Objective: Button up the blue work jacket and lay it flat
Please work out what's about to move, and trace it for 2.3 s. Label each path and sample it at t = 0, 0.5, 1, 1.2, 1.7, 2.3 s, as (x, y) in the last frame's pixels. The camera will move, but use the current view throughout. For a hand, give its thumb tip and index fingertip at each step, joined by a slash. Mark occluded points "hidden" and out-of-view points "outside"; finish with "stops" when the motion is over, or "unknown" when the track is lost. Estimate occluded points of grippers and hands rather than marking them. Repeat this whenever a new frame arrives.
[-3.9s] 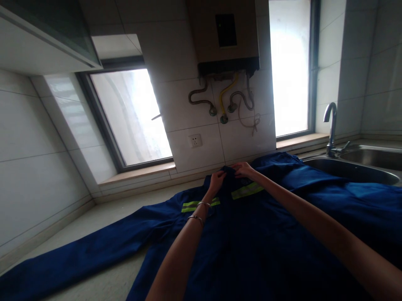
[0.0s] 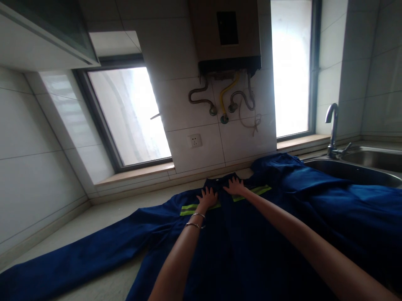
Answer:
right hand: (224, 187)/(230, 180) (224, 186)/(227, 180) (215, 194)/(217, 188) stops

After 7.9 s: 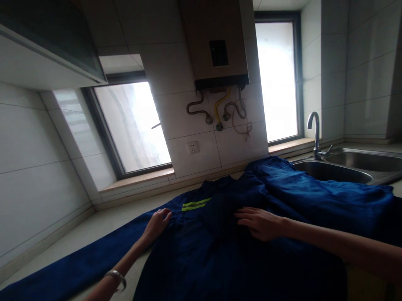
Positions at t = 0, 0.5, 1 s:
left hand: (173, 213)/(173, 214) (217, 200)/(214, 203) (214, 181)/(217, 171)
right hand: (254, 229)/(239, 225) (227, 207)/(227, 209) (234, 177)/(227, 164)

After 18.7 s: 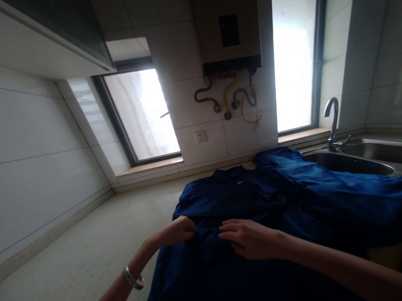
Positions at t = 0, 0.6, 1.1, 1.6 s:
right hand: (235, 244)/(219, 237) (219, 265)/(203, 254) stops

